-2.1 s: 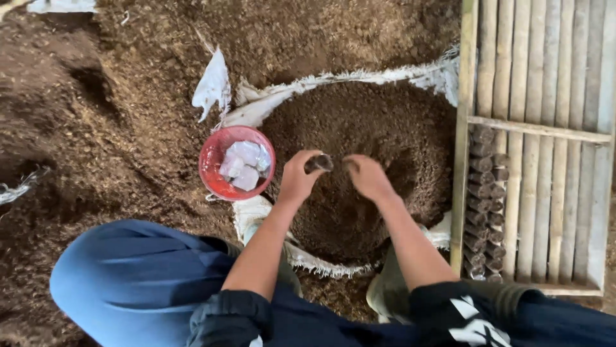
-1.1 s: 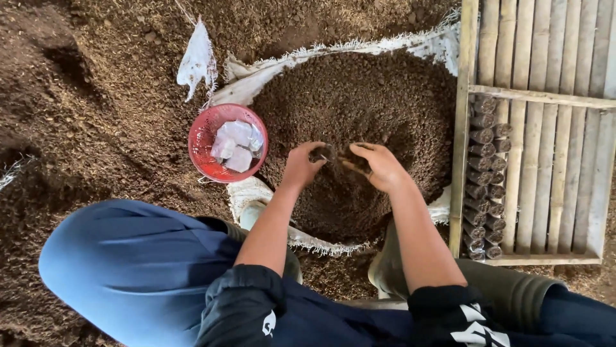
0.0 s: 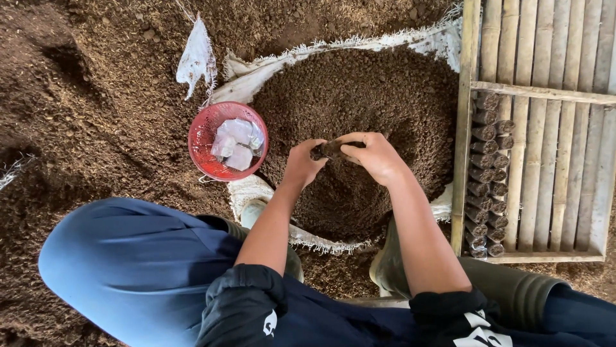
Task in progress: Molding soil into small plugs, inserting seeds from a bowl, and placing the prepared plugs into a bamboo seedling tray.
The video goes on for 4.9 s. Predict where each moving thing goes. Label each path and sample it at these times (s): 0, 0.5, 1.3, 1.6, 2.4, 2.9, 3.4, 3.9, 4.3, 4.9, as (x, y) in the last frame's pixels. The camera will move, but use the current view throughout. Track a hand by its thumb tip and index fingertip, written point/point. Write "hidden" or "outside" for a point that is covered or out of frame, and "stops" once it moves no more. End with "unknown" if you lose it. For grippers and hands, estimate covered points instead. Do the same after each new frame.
small soil-filled plastic seedling bag: (320, 152) (322, 150) (325, 158) (326, 159) (328, 156) (328, 152) (329, 149) stops
left hand: (325, 159)/(324, 141) (325, 159)/(324, 140) (327, 165)/(323, 148) (330, 158)/(322, 160) (319, 154)/(322, 159) (323, 153)/(327, 159) (325, 151)/(327, 157) stops
right hand: (343, 149)/(339, 140) (344, 144)/(341, 137) (336, 159)/(340, 154) (333, 159)/(336, 155) (328, 158)/(333, 153) (330, 147)/(332, 143) (333, 148)/(336, 142) (333, 153)/(334, 144) (334, 151)/(333, 142) (337, 149)/(332, 144)

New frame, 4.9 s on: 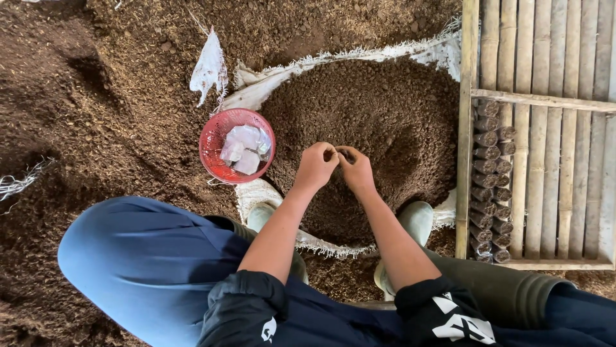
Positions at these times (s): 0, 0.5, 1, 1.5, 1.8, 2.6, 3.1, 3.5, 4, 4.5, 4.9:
left hand: (333, 154)/(334, 158) (331, 149)/(331, 154) (330, 146)/(334, 154) (332, 147)/(334, 152) (334, 147)/(334, 151) (332, 148)/(333, 151) (331, 147)/(333, 152) (329, 146)/(331, 149) (330, 148)/(333, 149) (334, 147)/(325, 147) (333, 146)/(325, 141)

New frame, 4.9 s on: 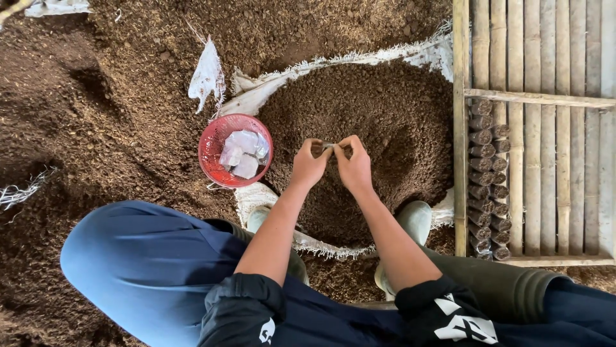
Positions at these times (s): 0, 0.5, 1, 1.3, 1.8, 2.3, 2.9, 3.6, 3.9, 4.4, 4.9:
left hand: (330, 149)/(322, 145) (328, 147)/(323, 141) (328, 145)/(326, 143) (332, 146)/(325, 144) (330, 145)/(321, 142) (329, 148)/(319, 142) (332, 149)/(322, 134) (333, 150)/(323, 134) (334, 151)/(327, 133) (332, 147)/(327, 134) (333, 150)/(331, 140)
right hand: (338, 147)/(338, 147) (334, 146)/(335, 140) (334, 147)/(335, 144) (333, 146)/(336, 143) (334, 145)/(334, 142) (333, 151)/(333, 139) (333, 148)/(335, 138) (340, 144)/(344, 135) (340, 146)/(338, 142) (337, 148)/(337, 146) (335, 147)/(334, 142)

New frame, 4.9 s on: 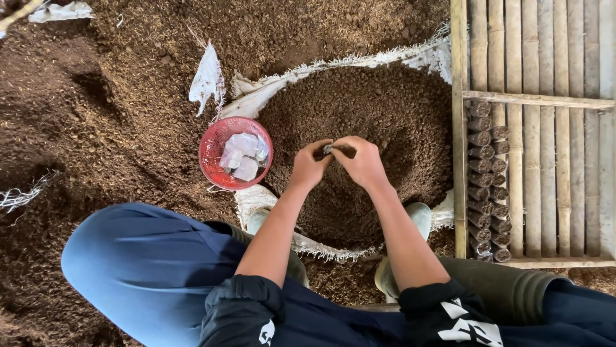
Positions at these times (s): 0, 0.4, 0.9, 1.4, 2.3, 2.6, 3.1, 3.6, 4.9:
small soil-filled plastic seedling bag: (325, 150) (325, 153) (329, 152) (331, 153) (328, 155) (327, 156) (325, 155) (321, 156) (335, 160)
left hand: (334, 152)/(331, 142) (333, 156)/(333, 147) (342, 159)/(339, 142) (343, 161)/(338, 145) (343, 164)/(340, 147) (343, 163)/(342, 147) (335, 163)/(334, 147) (328, 164)/(324, 147) (345, 170)/(342, 151)
right hand: (336, 149)/(334, 143) (337, 149)/(334, 147) (345, 143)/(343, 137) (344, 141)/(343, 135) (334, 148)/(339, 144) (326, 153)/(338, 145) (330, 146)/(334, 142) (335, 173)/(345, 158) (378, 111)/(368, 133)

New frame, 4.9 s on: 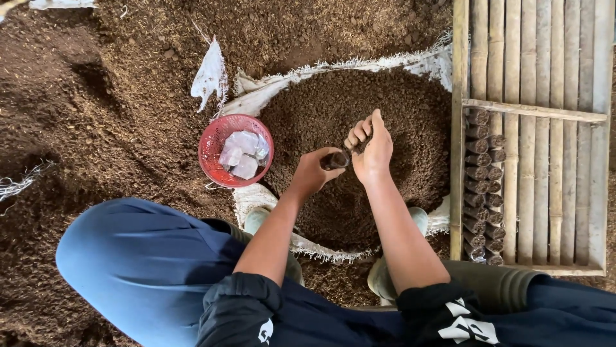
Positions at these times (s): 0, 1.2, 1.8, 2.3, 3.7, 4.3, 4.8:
small soil-filled plastic seedling bag: (336, 160) (327, 157) (327, 152) (325, 153) (328, 152) stops
left hand: (346, 170)/(343, 151) (338, 165)/(337, 146) (336, 151)/(333, 145) (327, 151)/(328, 151) (328, 151)/(330, 151) (327, 152)/(328, 154) (328, 152)/(326, 155)
right hand: (381, 112)/(371, 133) (330, 145)/(339, 145) (330, 154)/(338, 147) (334, 150)/(336, 145) (335, 154)/(333, 147) (335, 151)/(332, 147) (335, 147)/(336, 141)

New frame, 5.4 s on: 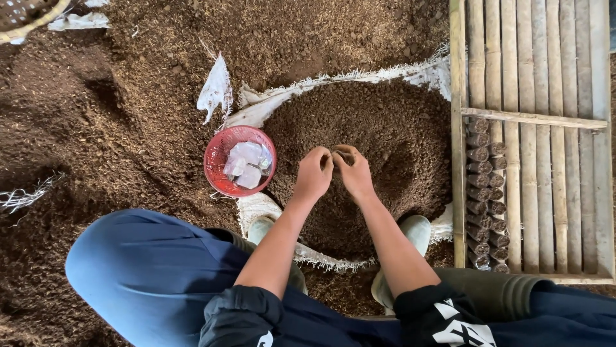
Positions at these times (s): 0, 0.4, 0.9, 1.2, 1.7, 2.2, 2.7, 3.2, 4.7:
left hand: (328, 156)/(331, 161) (326, 158)/(328, 162) (325, 157)/(326, 161) (323, 159)/(324, 164) (335, 168)/(328, 151) (327, 166)/(325, 146) (334, 170)/(336, 150) (342, 175)/(341, 153) (334, 164)/(327, 148)
right hand: (336, 153)/(338, 147) (336, 157)/(337, 149) (332, 161)/(336, 152) (333, 160)/(332, 153) (325, 149)/(317, 149) (335, 187)/(348, 174) (383, 141)/(371, 162) (373, 120)/(362, 139) (339, 144)/(328, 146)

